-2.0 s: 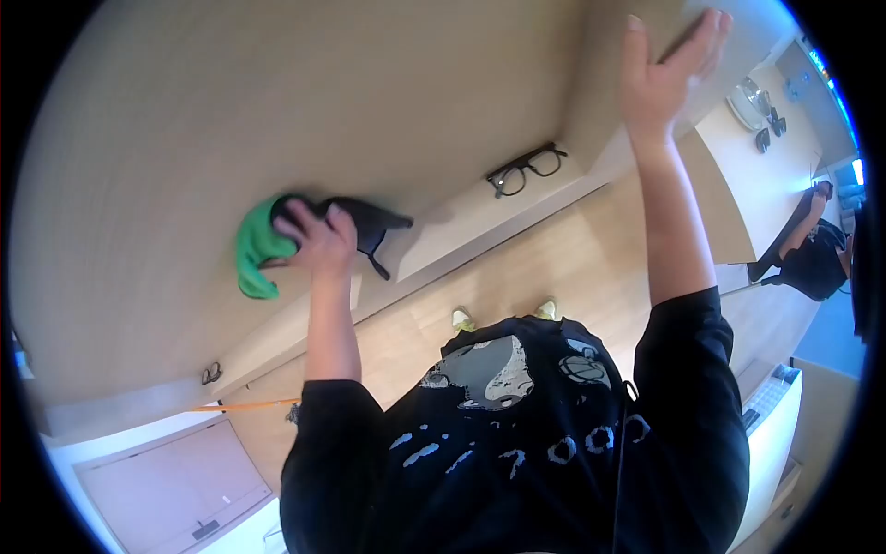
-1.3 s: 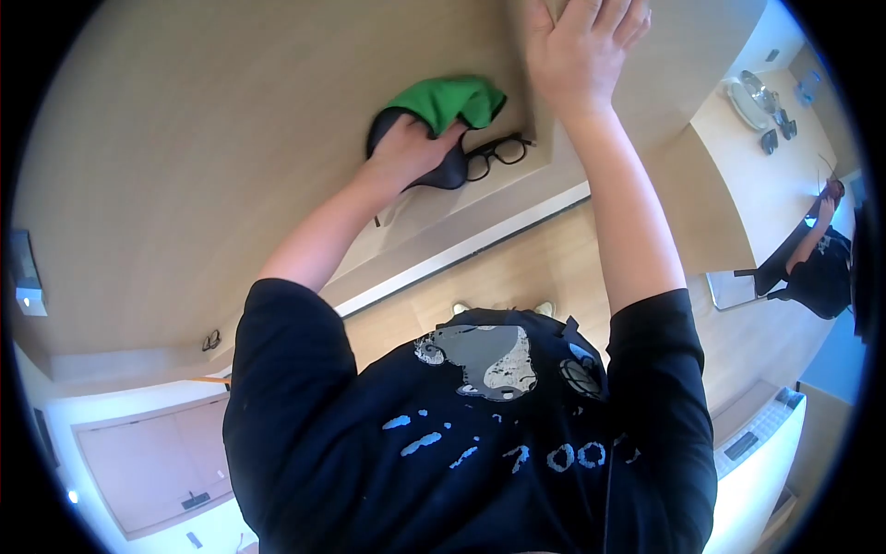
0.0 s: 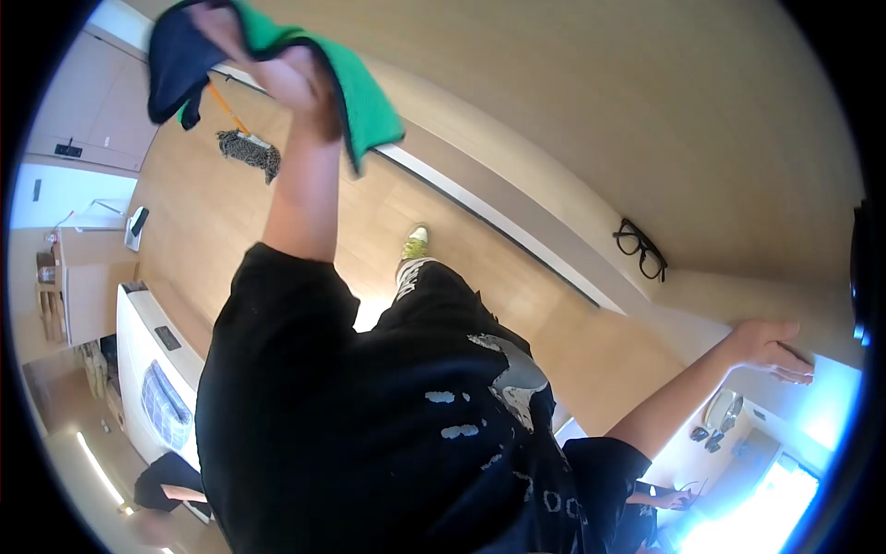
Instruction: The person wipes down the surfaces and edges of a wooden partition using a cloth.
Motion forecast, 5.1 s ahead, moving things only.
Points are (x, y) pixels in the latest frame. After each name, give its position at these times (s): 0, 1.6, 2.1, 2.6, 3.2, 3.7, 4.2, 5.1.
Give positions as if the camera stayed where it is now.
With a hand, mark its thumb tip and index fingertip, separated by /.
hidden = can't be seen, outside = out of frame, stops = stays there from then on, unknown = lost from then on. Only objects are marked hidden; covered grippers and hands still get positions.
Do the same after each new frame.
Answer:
green and dark gray cleaning cloth: (270, 66) hidden (330, 72) (527, 179) (575, 218) (464, 154) (412, 132) (316, 89)

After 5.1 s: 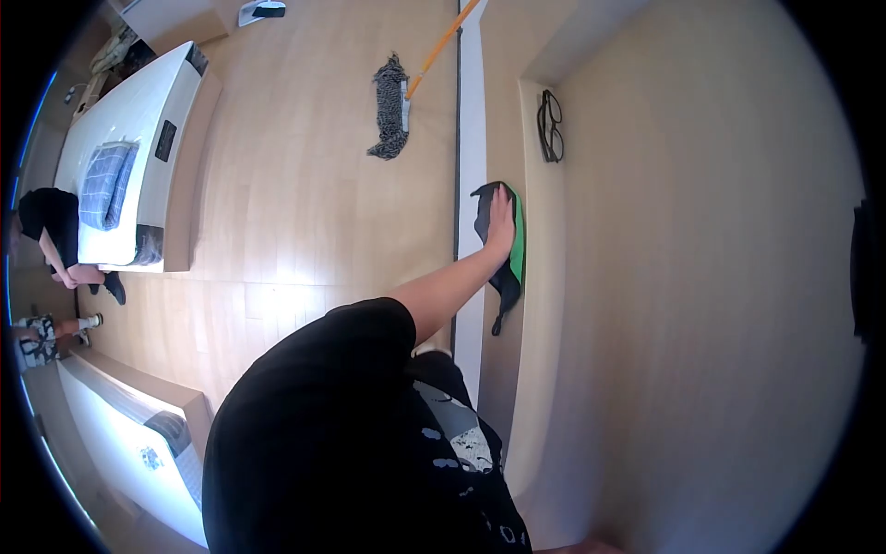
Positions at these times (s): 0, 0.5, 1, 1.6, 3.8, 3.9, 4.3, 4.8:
green and dark gray cleaning cloth: (504, 249) (513, 158) (518, 60) hidden hidden hidden hidden outside

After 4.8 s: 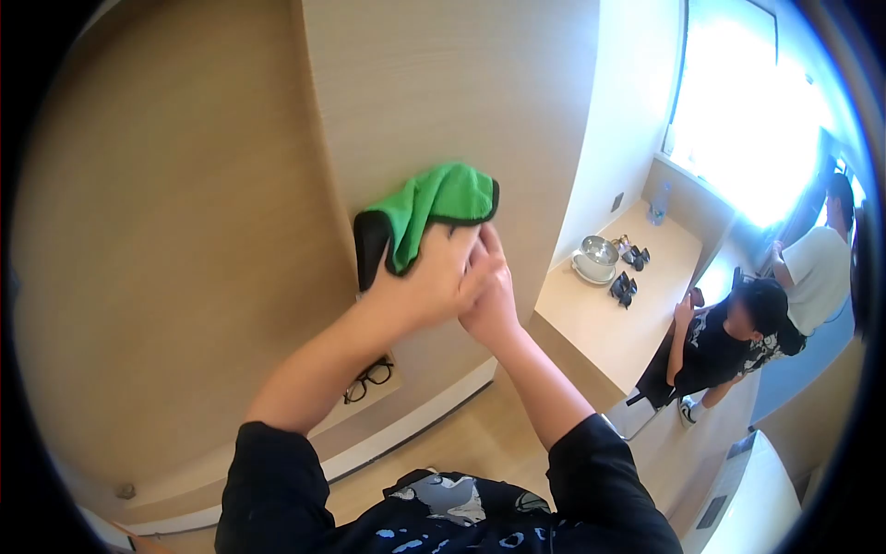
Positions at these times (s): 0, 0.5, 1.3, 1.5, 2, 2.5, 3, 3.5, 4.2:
green and dark gray cleaning cloth: (422, 219) (442, 205) (421, 183) (395, 82) (515, 123) (540, 159) (538, 83) (502, 89) (518, 93)
left hand: (498, 262)/(482, 215) (248, 349)/(262, 327) (237, 353)/(236, 341) (241, 356)/(240, 344) (252, 376)/(249, 364) (249, 389)/(246, 377) (245, 391)/(242, 377) (265, 363)/(250, 344) (278, 256)/(279, 252)
right hand: (452, 271)/(452, 231) (415, 210)/(432, 173) (404, 175)/(433, 125) (375, 78)/(381, 11) (506, 111)/(516, 65) (521, 165)/(537, 128) (496, 81)/(517, 30) (487, 65)/(496, 19) (514, 57)/(516, 37)

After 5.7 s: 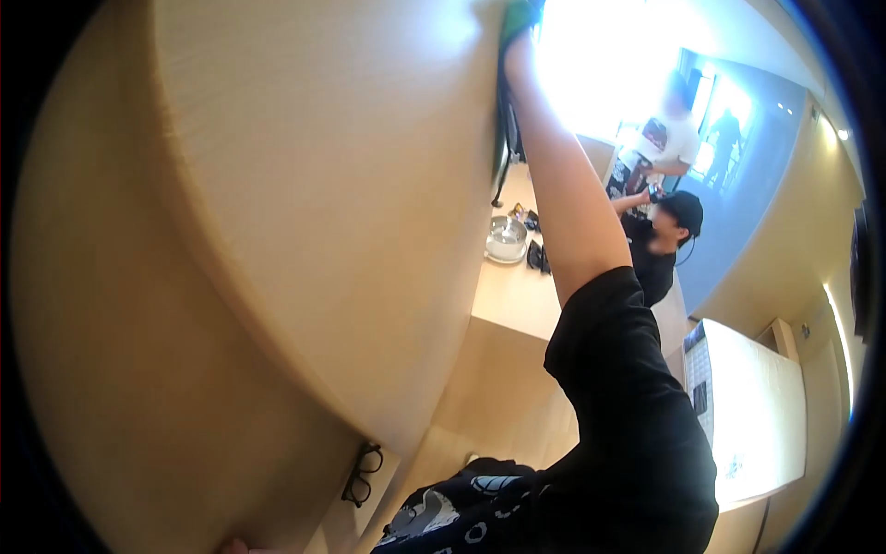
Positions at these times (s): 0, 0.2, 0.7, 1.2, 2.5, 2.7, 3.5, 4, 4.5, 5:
green and dark gray cleaning cloth: (512, 62) (515, 109) (559, 198) (694, 205) (520, 87) (491, 73) (546, 29) (560, 259) (608, 80) (563, 75)
right hand: (503, 35)/(514, 4) (504, 84)/(525, 28) (525, 205)/(575, 37) unknown

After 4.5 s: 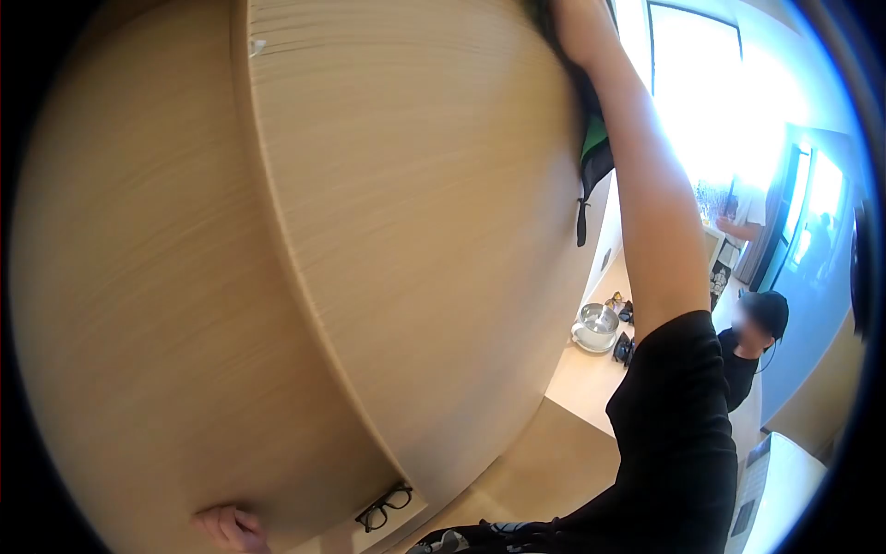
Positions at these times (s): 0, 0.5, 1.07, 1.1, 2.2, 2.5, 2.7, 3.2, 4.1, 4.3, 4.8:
green and dark gray cleaning cloth: (581, 83) (605, 119) (561, 304) (557, 312) (507, 330) (542, 318) (540, 325) (518, 321) (507, 334) (567, 263) (581, 263)
left hand: (230, 510)/(224, 507) (242, 510)/(241, 508) (217, 506)/(225, 513) (216, 506)/(224, 513) (209, 510)/(209, 500) outside outside outside (407, 459)/(353, 392) (444, 442)/(376, 377) (452, 449)/(384, 379)
right hand: outside (598, 83)/(600, 58) (517, 319)/(557, 253) (507, 331)/(545, 261) (444, 368)/(470, 273) (502, 330)/(543, 261) (494, 340)/(539, 269) (467, 353)/(492, 266) (444, 368)/(468, 275) (534, 259)/(567, 186) (585, 245)/(598, 212)

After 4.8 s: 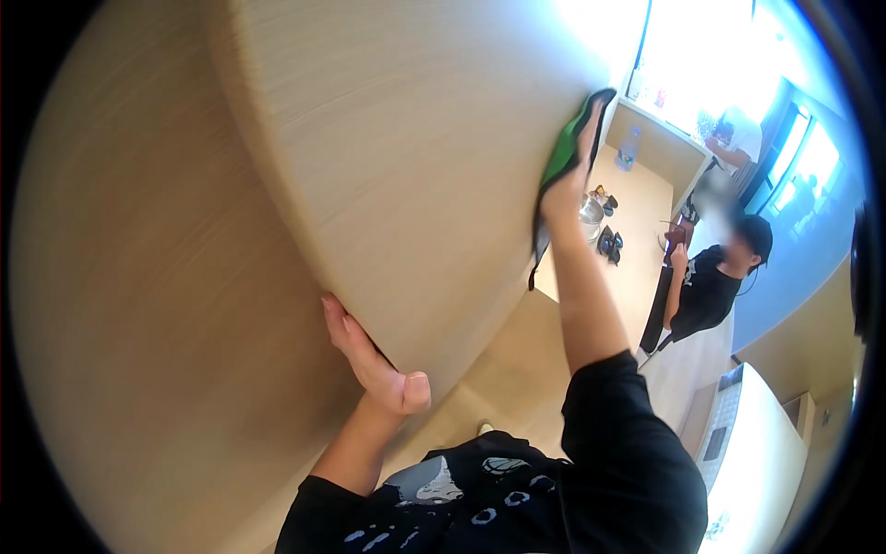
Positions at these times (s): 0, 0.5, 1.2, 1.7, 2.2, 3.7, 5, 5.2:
green and dark gray cleaning cloth: (568, 159) (440, 242) (593, 116) (579, 104) (591, 133) outside hidden hidden
left hand: (420, 373)/(342, 301) (423, 413)/(353, 314) (445, 378)/(360, 324) (440, 374)/(361, 330) (429, 377)/(352, 335) outside (471, 465)/(410, 475) (497, 509)/(447, 548)
right hand: (573, 141)/(590, 105) (360, 316)/(356, 197) (599, 81)/(612, 61) (572, 75)/(595, 29) (601, 100)/(609, 76) outside unknown

